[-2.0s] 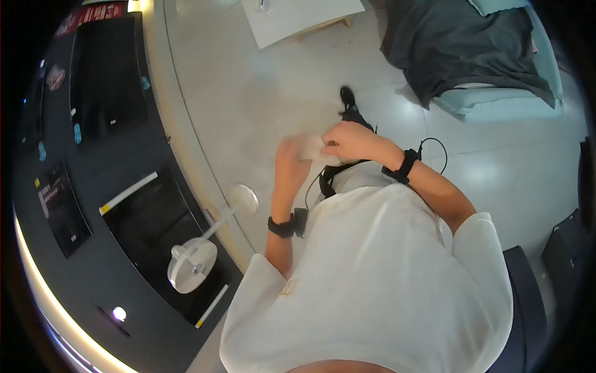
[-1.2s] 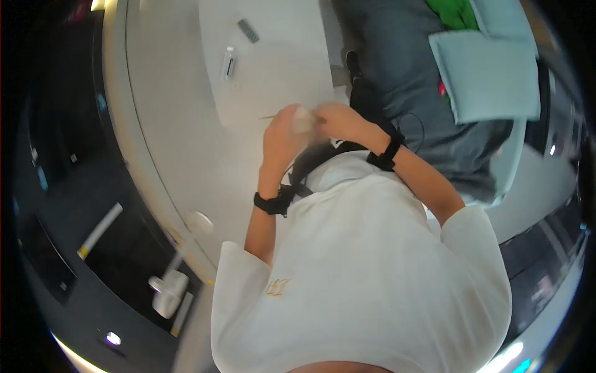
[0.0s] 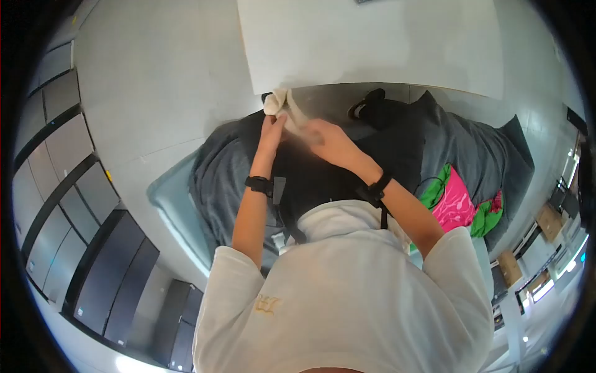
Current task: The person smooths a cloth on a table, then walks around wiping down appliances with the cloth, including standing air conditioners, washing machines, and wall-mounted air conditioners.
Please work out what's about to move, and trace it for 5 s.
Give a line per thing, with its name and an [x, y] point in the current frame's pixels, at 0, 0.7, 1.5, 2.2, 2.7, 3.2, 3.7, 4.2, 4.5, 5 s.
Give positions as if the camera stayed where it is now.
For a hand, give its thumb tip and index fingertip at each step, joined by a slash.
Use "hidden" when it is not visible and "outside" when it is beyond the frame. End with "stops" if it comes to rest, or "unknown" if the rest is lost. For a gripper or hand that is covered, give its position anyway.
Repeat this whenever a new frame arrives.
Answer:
beige cloth towel: [289, 112] [344, 161] [348, 151] [329, 48] [323, 44] [326, 51] [325, 55] [318, 54] [324, 58] [332, 64]
left hand: [282, 113]/[280, 115] [324, 139]/[327, 135] [339, 163]/[343, 152] [312, 62]/[306, 44] [317, 51]/[310, 33] [332, 72]/[323, 52] [332, 73]/[315, 52] [319, 73]/[314, 65] [297, 61]/[293, 52] [290, 61]/[289, 50]
right hand: [314, 146]/[304, 129] [350, 193]/[347, 189] [341, 149]/[349, 134] [376, 41]/[379, 31] [330, 45]/[335, 28] [345, 54]/[340, 39] [342, 70]/[338, 53] [330, 62]/[322, 48] [347, 58]/[336, 44] [362, 62]/[352, 47]

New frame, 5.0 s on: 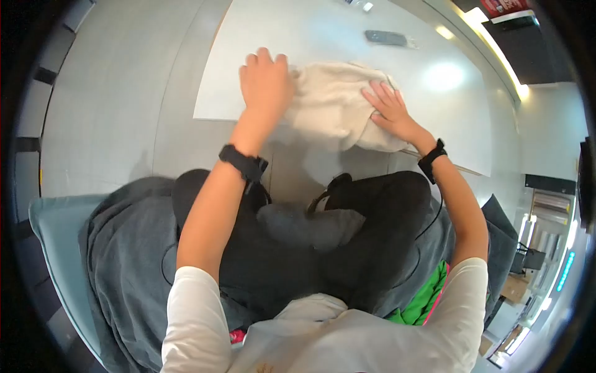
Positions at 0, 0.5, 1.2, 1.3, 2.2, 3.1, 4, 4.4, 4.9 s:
beige cloth towel: [337, 106] [358, 106] [385, 105] [386, 105] [401, 114] [424, 135] [441, 127] [422, 120] [293, 89]
left hand: [283, 79]/[287, 62] [343, 116]/[346, 89] [375, 111]/[378, 87] [382, 110]/[382, 86] [387, 114]/[386, 88] [418, 133]/[423, 111] [444, 126]/[444, 107] [416, 136]/[417, 119] [279, 97]/[273, 75]
right hand: [372, 117]/[364, 93] [388, 131]/[387, 108] [406, 118]/[412, 104] [403, 112]/[412, 101] [428, 123]/[430, 107] [439, 142]/[444, 127] [450, 137]/[458, 128] [416, 150]/[423, 136] [285, 115]/[294, 87]

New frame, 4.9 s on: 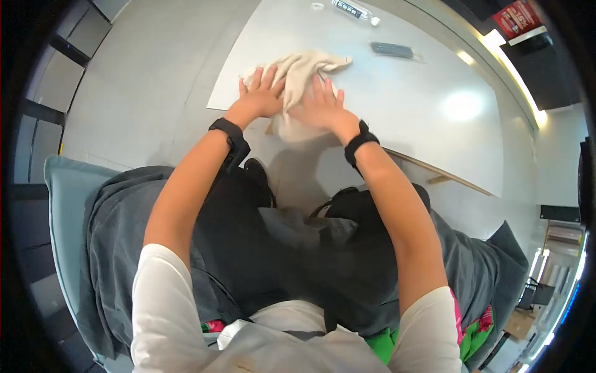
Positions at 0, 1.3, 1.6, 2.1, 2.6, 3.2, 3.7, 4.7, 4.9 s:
beige cloth towel: [297, 90] [297, 103] [293, 88] [375, 111] [451, 150] [474, 136] [500, 185] [572, 225] [573, 228]
left hand: [283, 96]/[282, 78] [274, 89]/[276, 66] [275, 88]/[276, 69] [355, 130]/[346, 97] [434, 165]/[439, 151] [468, 141]/[462, 123] [501, 198]/[494, 189] [574, 221]/[573, 221] [577, 223]/[575, 224]
right hand: [287, 112]/[300, 89] [298, 125]/[295, 110] [294, 104]/[296, 95] [406, 147]/[404, 141] [461, 177]/[464, 170] [483, 160]/[484, 147] [499, 194]/[497, 190] [571, 230]/[568, 227] [573, 229]/[570, 225]

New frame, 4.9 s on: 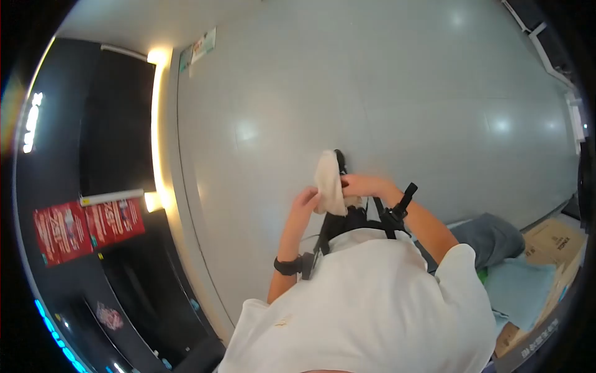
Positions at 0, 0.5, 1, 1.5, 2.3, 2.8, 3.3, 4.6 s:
beige cloth towel: [331, 184] [360, 29] outside outside outside outside outside outside
left hand: [317, 195]/[321, 194] [359, 22]/[362, 30] outside outside outside outside outside outside
right hand: [335, 192]/[328, 185] [364, 32]/[360, 28] outside outside outside outside outside outside

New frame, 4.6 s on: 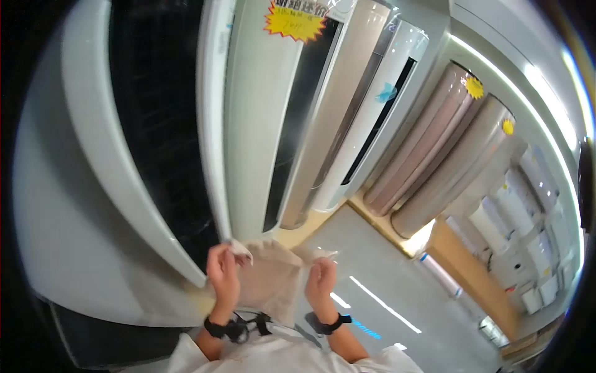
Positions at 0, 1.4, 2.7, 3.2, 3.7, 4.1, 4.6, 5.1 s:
beige cloth towel: [269, 277] [319, 93] [265, 126] [217, 163] [215, 140] [220, 170] [219, 142] [209, 116]
left hand: [228, 252]/[230, 246] [333, 101]/[332, 84] [271, 136]/[259, 124] [228, 167]/[213, 162] [227, 156]/[219, 142] [230, 183]/[218, 176] [230, 171]/[214, 163] [214, 160]/[197, 149]
right hand: [312, 265]/[311, 261] [324, 85]/[320, 80] [277, 142]/[276, 121] [237, 148]/[220, 142] [223, 113]/[213, 106] [217, 157]/[214, 134] [214, 136]/[215, 112] [210, 111]/[211, 83]

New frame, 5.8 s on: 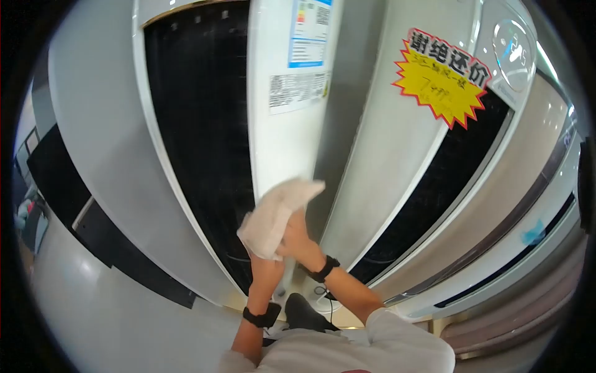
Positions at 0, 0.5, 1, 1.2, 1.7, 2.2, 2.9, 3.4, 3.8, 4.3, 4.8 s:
beige cloth towel: [275, 214] [230, 234] [228, 206] [249, 240] [277, 255] [299, 275] [446, 366] outside hidden hidden hidden
left hand: [277, 245]/[274, 226] [241, 238]/[217, 219] [243, 192]/[225, 180] [273, 241]/[269, 231] [290, 271]/[286, 259] [295, 299]/[291, 282] [442, 348]/[443, 348] outside unknown
right hand: [262, 232]/[269, 200] [255, 230]/[254, 209] [253, 219]/[250, 197] [275, 231]/[280, 209] [288, 260]/[285, 247] [319, 274]/[312, 261] [446, 369]/[450, 363] outside unknown

